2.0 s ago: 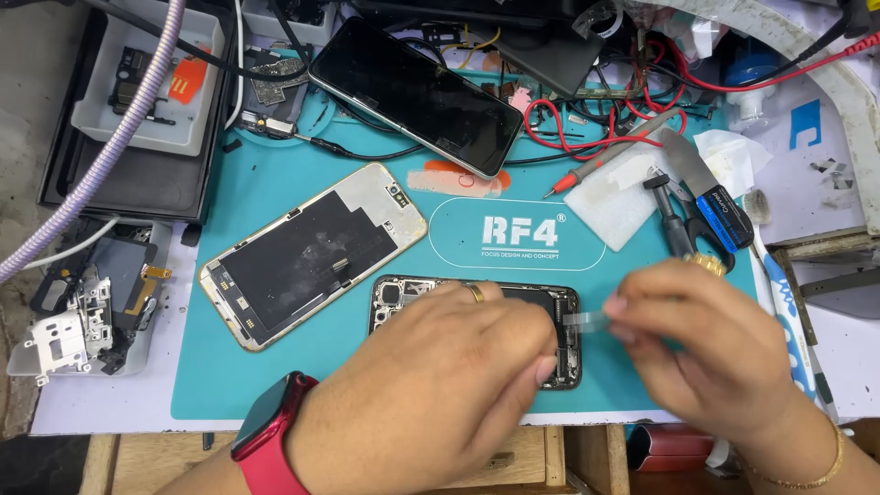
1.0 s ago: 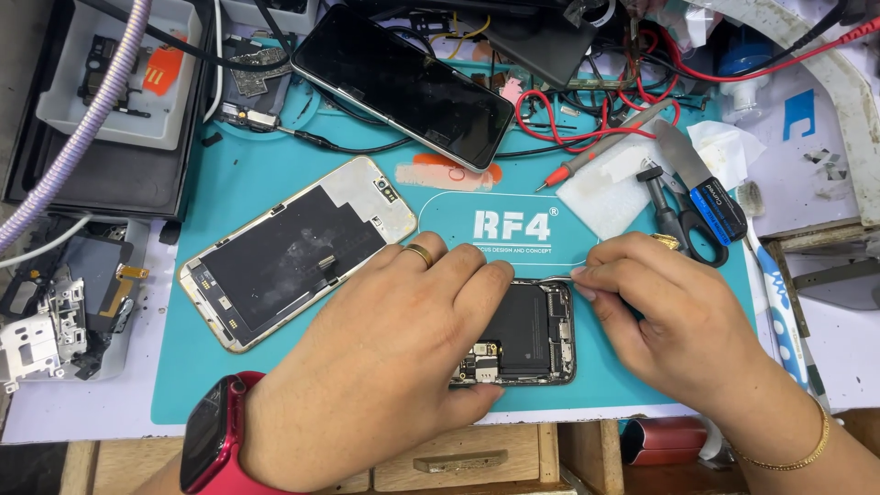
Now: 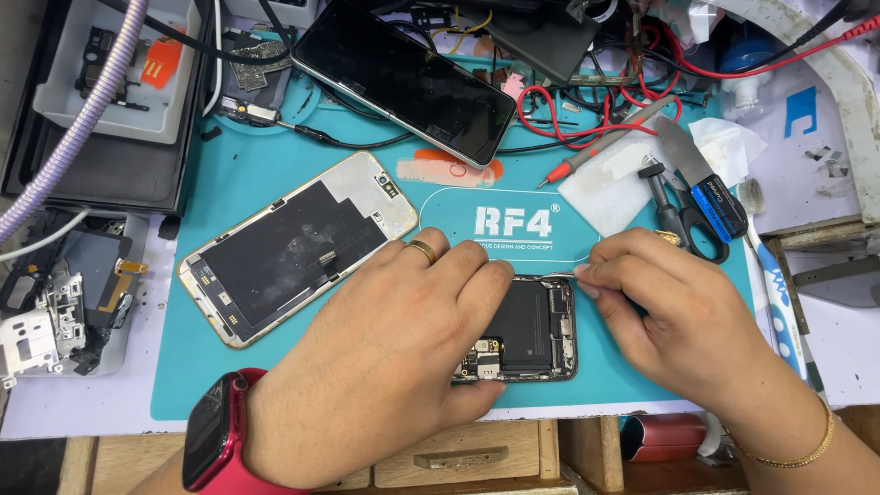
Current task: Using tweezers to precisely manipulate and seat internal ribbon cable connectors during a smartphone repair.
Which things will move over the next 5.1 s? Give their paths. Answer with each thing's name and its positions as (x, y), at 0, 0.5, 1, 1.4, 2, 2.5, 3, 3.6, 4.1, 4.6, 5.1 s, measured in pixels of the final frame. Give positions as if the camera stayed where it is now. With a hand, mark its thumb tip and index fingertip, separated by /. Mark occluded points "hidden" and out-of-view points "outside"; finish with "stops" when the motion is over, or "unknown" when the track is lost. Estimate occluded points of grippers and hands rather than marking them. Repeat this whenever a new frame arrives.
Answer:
curved metal tweezers: (568, 275) (567, 276) (568, 276) (569, 277) (568, 274) (566, 274) (566, 273) (567, 274) (570, 275) (577, 347) (604, 255)
left hand: (500, 391)/(484, 304) (501, 388)/(482, 303) (499, 392)/(480, 308) (500, 390)/(482, 307) (501, 388)/(479, 309) (501, 389)/(483, 305) (503, 389)/(481, 306) (503, 388)/(481, 308) (503, 388)/(479, 311) (569, 372)/(546, 348) (577, 418)/(499, 414)
right hand: (594, 281)/(586, 281) (597, 279)/(587, 280) (595, 282)/(585, 280) (594, 284)/(585, 280) (596, 279)/(586, 281) (595, 278)/(586, 282) (596, 279)/(586, 281) (592, 280)/(587, 278) (594, 285)/(589, 282) (611, 359)/(599, 340) (631, 272)/(623, 258)

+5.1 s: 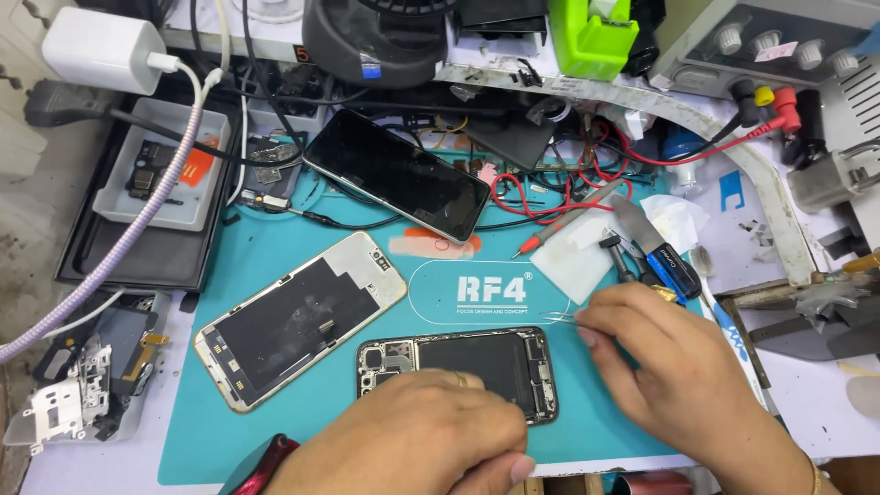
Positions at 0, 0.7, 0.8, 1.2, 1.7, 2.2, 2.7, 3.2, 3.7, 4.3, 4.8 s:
curved metal tweezers: (565, 316) (586, 302) (630, 335) (633, 369) (597, 391) (577, 419) (576, 420) (580, 419) (585, 411) (588, 413) (601, 431)
left hand: (538, 467)/(473, 467) (489, 442)/(489, 339) (489, 440)/(483, 341) (485, 439)/(468, 343) (488, 438)/(460, 349) (487, 436)/(455, 353) (485, 436)/(455, 351) (486, 438)/(455, 352) (489, 438)/(459, 346) (489, 438)/(458, 348) (488, 438)/(456, 352)
right hand: (589, 331)/(581, 319) (607, 344)/(580, 333) (647, 387)/(584, 319) (597, 349)/(581, 304) (564, 374)/(552, 358) (555, 387)/(537, 360) (554, 383)/(541, 370) (557, 384)/(539, 364) (556, 380)/(540, 362) (558, 380)/(544, 370) (566, 393)/(557, 393)

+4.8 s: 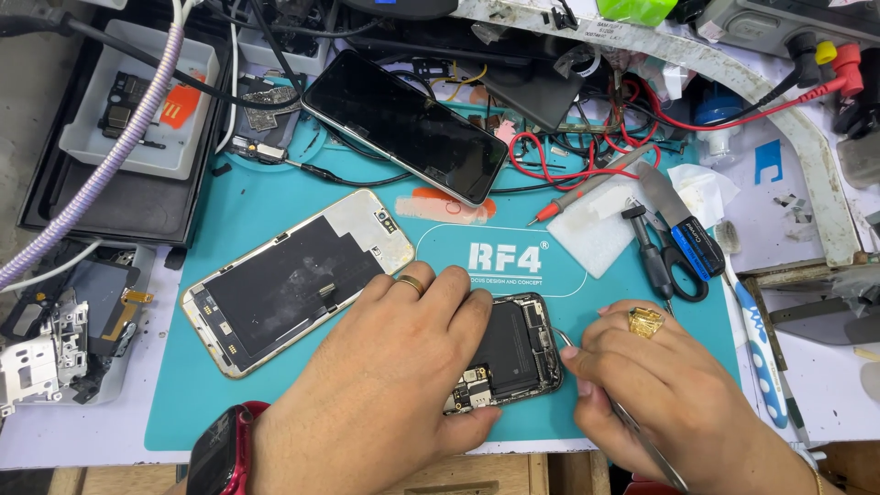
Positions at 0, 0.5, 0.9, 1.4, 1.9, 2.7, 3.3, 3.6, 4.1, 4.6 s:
curved metal tweezers: (623, 414) (622, 411) (613, 395) (612, 396) (613, 385) (608, 376) (618, 378) (619, 376) (615, 362) (624, 366)
right hand: (586, 373)/(576, 373) (587, 371)/(571, 366) (576, 359)/(565, 345) (578, 360)/(565, 351) (575, 354)/(563, 338) (571, 350)/(554, 329) (581, 354)/(564, 337) (580, 353)/(567, 340) (575, 342)/(558, 321) (579, 344)/(565, 326)

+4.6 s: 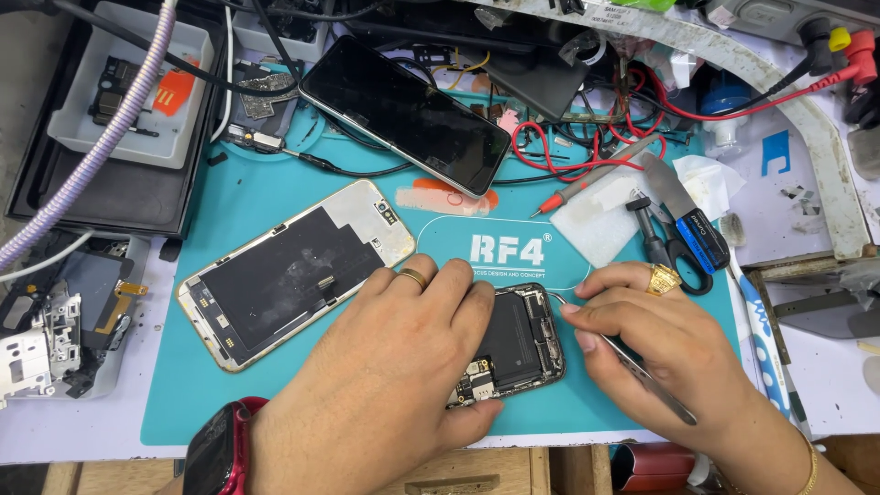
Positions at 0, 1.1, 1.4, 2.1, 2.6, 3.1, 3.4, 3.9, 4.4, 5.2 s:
curved metal tweezers: (628, 360) (631, 344) (629, 345) (628, 345) (637, 345) (635, 343) (622, 353) (632, 336) (651, 327) (673, 454)
left hand: (500, 409)/(470, 313) (498, 409)/(468, 314) (499, 409)/(471, 310) (500, 406)/(473, 313) (499, 408)/(472, 312) (498, 406)/(472, 311) (499, 405)/(472, 313) (500, 410)/(471, 312) (500, 410)/(473, 310) (554, 427)/(535, 448)
right hand: (583, 338)/(569, 319) (581, 323)/(562, 304) (580, 322)/(560, 306) (578, 321)/(559, 304) (583, 319)/(565, 307) (583, 316)/(565, 299) (574, 324)/(561, 300) (578, 314)/(559, 297) (600, 314)/(578, 302) (645, 465)/(606, 445)

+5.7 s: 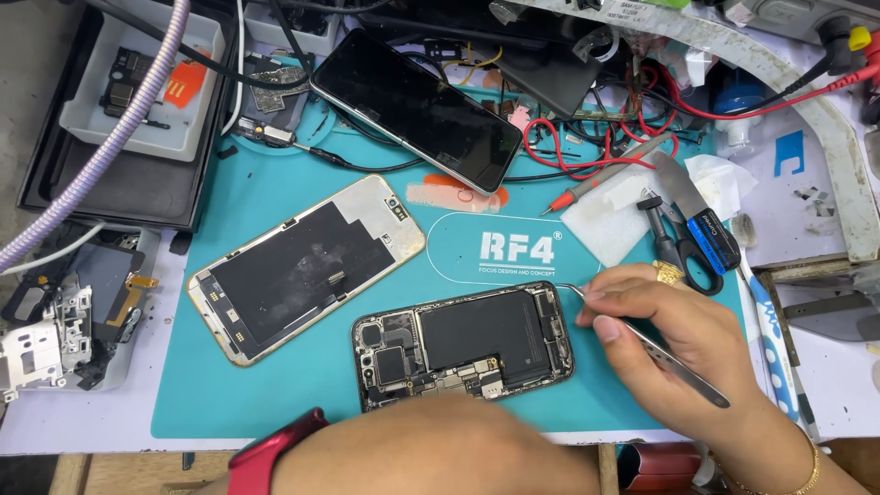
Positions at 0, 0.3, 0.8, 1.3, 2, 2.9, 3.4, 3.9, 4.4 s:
curved metal tweezers: (652, 346) (640, 348) (641, 359) (631, 366) (632, 369) (616, 380) (615, 385) (624, 385) (626, 364)
left hand: outside (537, 371)/(516, 313) (536, 406)/(526, 309) (533, 405)/(522, 315) (532, 406)/(517, 321) (533, 403)/(512, 327) (532, 403)/(511, 328) (532, 403)/(513, 326) (515, 401)/(521, 320)
right hand: (602, 321)/(589, 311) (592, 322)/(580, 309) (594, 325)/(585, 317) (589, 332)/(578, 316) (588, 333)/(578, 319) (580, 335)/(573, 328) (583, 335)/(575, 332) (586, 335)/(578, 330) (588, 332)/(577, 322)

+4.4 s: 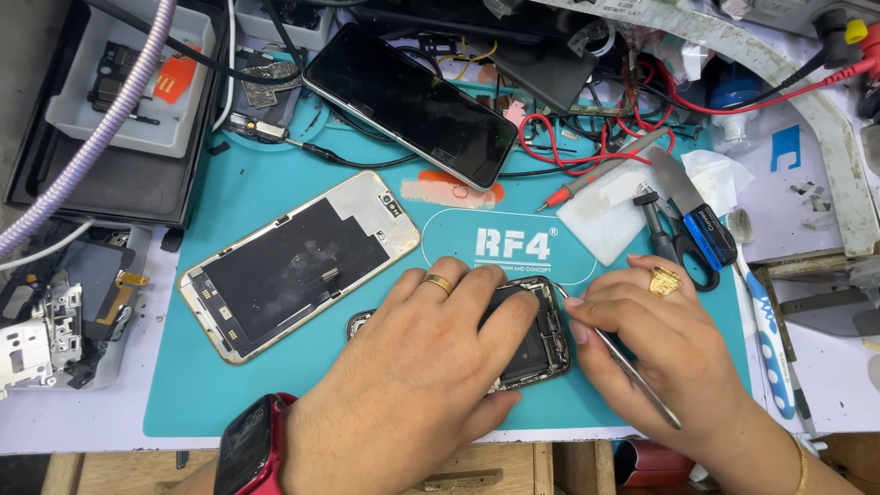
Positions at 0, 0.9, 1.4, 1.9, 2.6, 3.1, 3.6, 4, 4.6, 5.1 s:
curved metal tweezers: (622, 360) (637, 358) (644, 358) (643, 361) (648, 362) (647, 357) (641, 353) (662, 354) (649, 356) (649, 353)
left hand: (511, 398)/(516, 317) (491, 407)/(519, 324) stops
right hand: (583, 328)/(573, 318) (581, 334)/(573, 323) (588, 332)/(581, 326) (587, 332)/(582, 330) (592, 335)/(584, 333) (589, 330)/(580, 327) (584, 329)/(574, 324) (600, 327)/(591, 322) (590, 326)/(583, 323) (588, 327)/(580, 323)

